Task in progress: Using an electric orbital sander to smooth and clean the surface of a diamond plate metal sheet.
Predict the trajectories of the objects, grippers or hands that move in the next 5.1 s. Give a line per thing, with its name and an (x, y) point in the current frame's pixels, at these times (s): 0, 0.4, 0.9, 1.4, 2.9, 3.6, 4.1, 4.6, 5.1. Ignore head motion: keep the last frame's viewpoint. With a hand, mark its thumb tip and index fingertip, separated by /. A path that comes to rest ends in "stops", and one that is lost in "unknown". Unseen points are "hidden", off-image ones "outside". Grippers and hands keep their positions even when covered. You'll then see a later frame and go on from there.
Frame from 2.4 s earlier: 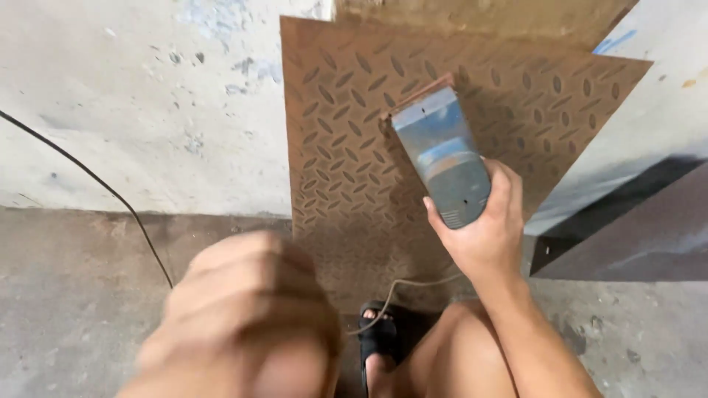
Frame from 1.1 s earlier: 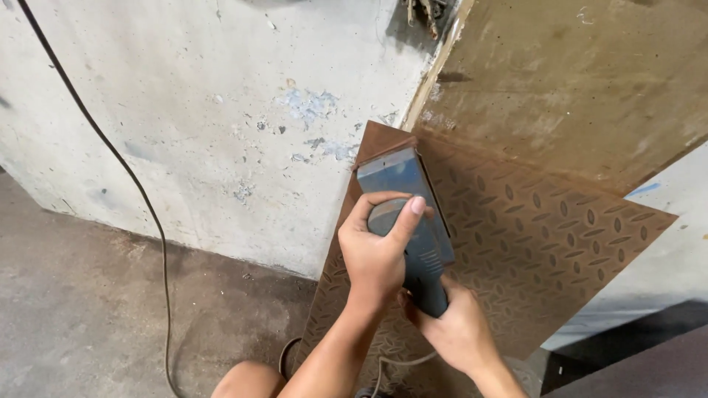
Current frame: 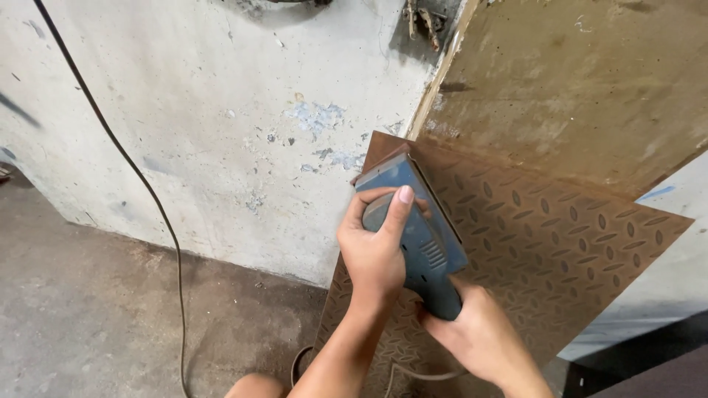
blue and gray electric sander: (412, 229) (409, 232) (411, 218) (403, 228) (399, 213) (400, 215) (393, 221) (393, 219) (404, 223)
left hand: (408, 189)/(404, 197) (406, 192)/(402, 199) (409, 176)/(404, 183) (392, 188)/(389, 195) (381, 174)/(378, 179) (388, 175)/(386, 182) (378, 184)/(375, 187) (377, 183)/(373, 187) (392, 186)/(388, 190)
right hand: (423, 315)/(425, 306) (418, 316)/(420, 309) (415, 300)/(428, 303) (412, 309)/(427, 310) (411, 300)/(423, 291) (411, 301)/(422, 293) (404, 303)/(417, 291) (405, 299)/(415, 291) (412, 304)/(424, 294)

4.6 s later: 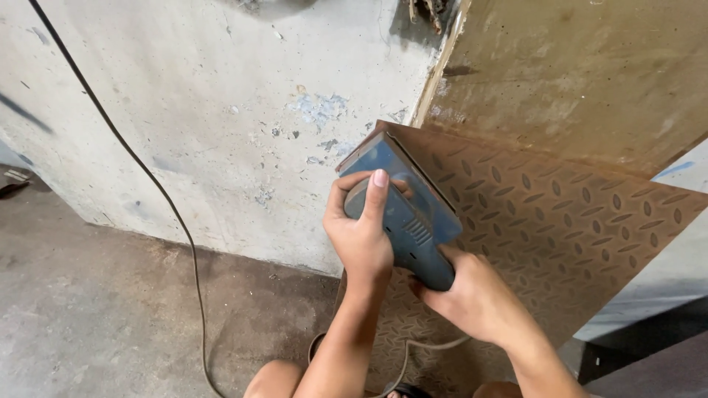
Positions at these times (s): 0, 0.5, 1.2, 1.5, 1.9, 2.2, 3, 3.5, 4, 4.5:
blue and gray electric sander: (400, 208) (411, 212) (403, 210) (414, 216) (428, 216) (440, 218) (435, 216) (441, 217) stops
left hand: (382, 173)/(379, 177) (398, 175)/(394, 180) (387, 176)/(386, 181) (406, 183)/(403, 187) (428, 184)/(422, 186) (452, 183)/(442, 188) (442, 175)/(433, 180) (450, 175)/(442, 182) stops
right hand: (415, 287)/(425, 278) (423, 292)/(434, 282) (412, 289)/(423, 281) (423, 294)/(431, 285) (430, 294)/(439, 287) (438, 297)/(446, 293) (425, 300)/(439, 298) (425, 300)/(444, 306) (426, 299)/(450, 306) (423, 297)/(444, 299)

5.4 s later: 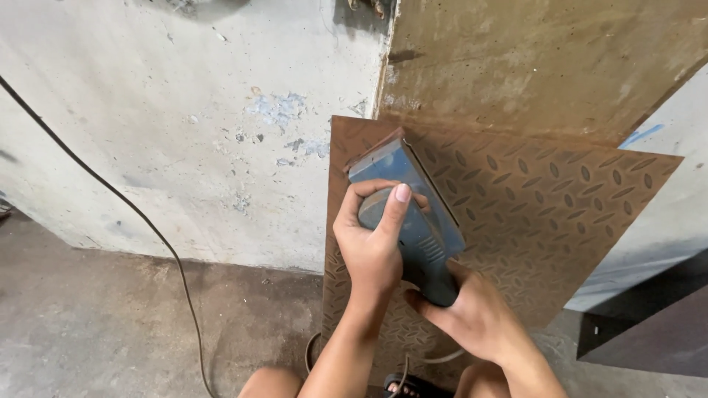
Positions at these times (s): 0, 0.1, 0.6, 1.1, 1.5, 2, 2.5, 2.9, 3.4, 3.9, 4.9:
blue and gray electric sander: (408, 217) (407, 216) (422, 231) (405, 221) (446, 218) (424, 220) (423, 214) (423, 212) stops
left hand: (406, 186)/(401, 190) (403, 187)/(399, 190) (425, 207)/(418, 207) (414, 194)/(404, 197) (486, 196)/(468, 191) (452, 197)/(441, 192) (445, 193)/(439, 188) (443, 192)/(438, 185) (437, 194)/(440, 187) (441, 189)/(441, 181) (455, 193)/(431, 173)
right hand: (411, 297)/(425, 291) (409, 300)/(426, 291) (424, 309)/(437, 310) (401, 300)/(409, 299) (414, 286)/(423, 313) (397, 286)/(411, 322) (404, 280)/(417, 321) (406, 277)/(418, 317) (405, 272)/(413, 314) (414, 275)/(424, 313) (428, 290)/(433, 301)

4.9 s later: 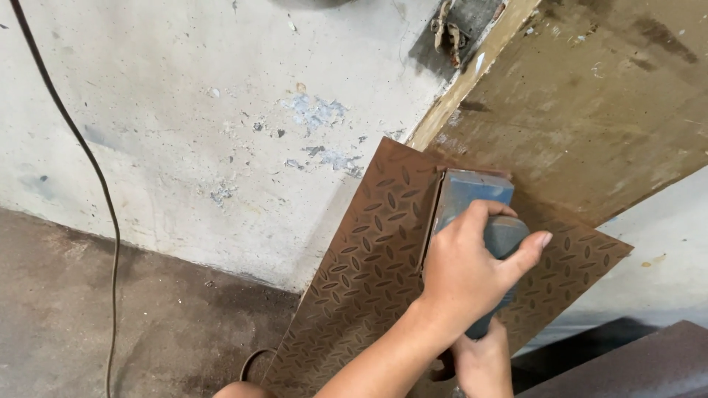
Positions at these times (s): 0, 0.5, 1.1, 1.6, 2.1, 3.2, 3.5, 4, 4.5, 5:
blue and gray electric sander: (477, 245) (475, 238) (483, 245) (482, 257) (479, 277) (445, 270) (448, 266) (447, 267) (441, 263) (452, 271)
left hand: (542, 239)/(505, 214) (542, 227)/(506, 205) (547, 243)/(513, 220) (552, 255)/(518, 234) (556, 279)/(523, 256) (490, 263)/(467, 251) (490, 256)/(467, 245) (490, 251)/(466, 242) (477, 241)/(454, 234) (497, 257)/(470, 245)
right hand: (446, 321)/(448, 332) (445, 315)/(448, 330) (450, 317)/(452, 336) (447, 326)/(449, 339) (442, 346)/(445, 359) (413, 353)/(423, 355) (414, 351)/(424, 352) (408, 350)/(428, 360) (401, 349)/(418, 355) (415, 357)/(426, 363)

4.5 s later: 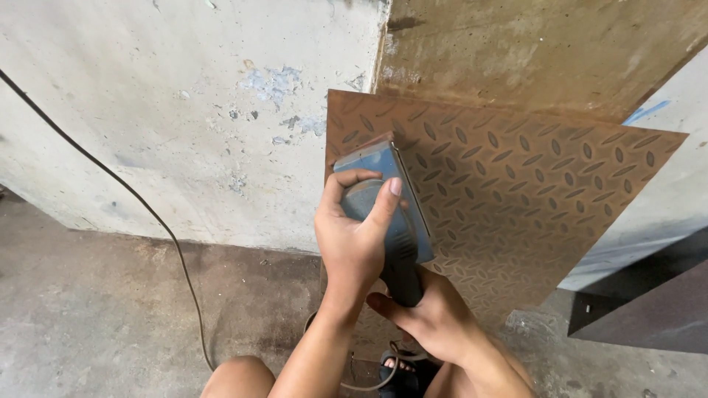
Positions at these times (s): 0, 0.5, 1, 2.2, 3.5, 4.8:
blue and gray electric sander: (385, 211) (404, 217) (396, 214) (402, 214) (390, 222) (362, 235)
left hand: (396, 182)/(377, 179) (425, 193)/(404, 187) (418, 188)/(397, 183) (419, 192)/(401, 187) (394, 200)/(380, 197) (343, 213)/(335, 212)
right hand: (370, 300)/(391, 304) (391, 305)/(407, 310) (387, 305)/(404, 310) (394, 302)/(409, 308) (383, 306)/(399, 303) (358, 318)/(381, 308)

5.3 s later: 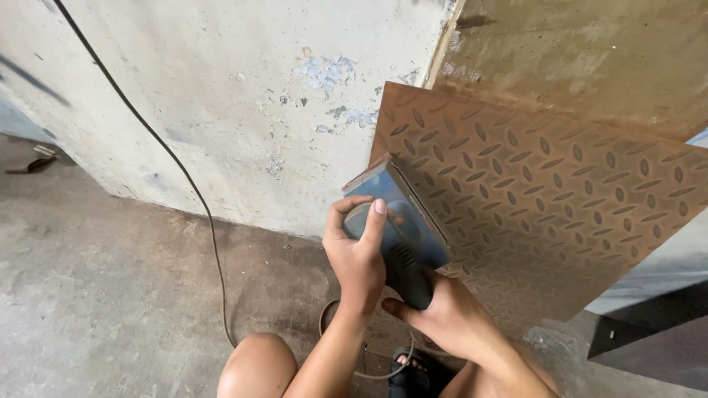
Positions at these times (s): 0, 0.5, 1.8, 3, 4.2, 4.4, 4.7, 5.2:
blue and gray electric sander: (397, 227) (389, 227) (383, 230) (384, 234) (380, 219) (380, 219) (380, 227) (380, 226)
left hand: (379, 202)/(373, 202) (370, 203)/(365, 202) (364, 209)/(358, 209) (363, 214)/(358, 212) (357, 197)/(350, 196) (358, 197)/(351, 197) (360, 208)/(353, 206) (360, 206)/(353, 206)
right hand: (388, 307)/(408, 296) (381, 305)/(404, 289) (380, 306)/(400, 292) (384, 310)/(399, 288) (378, 298)/(395, 277) (380, 296)/(397, 277) (379, 303)/(395, 283) (379, 300)/(398, 285)

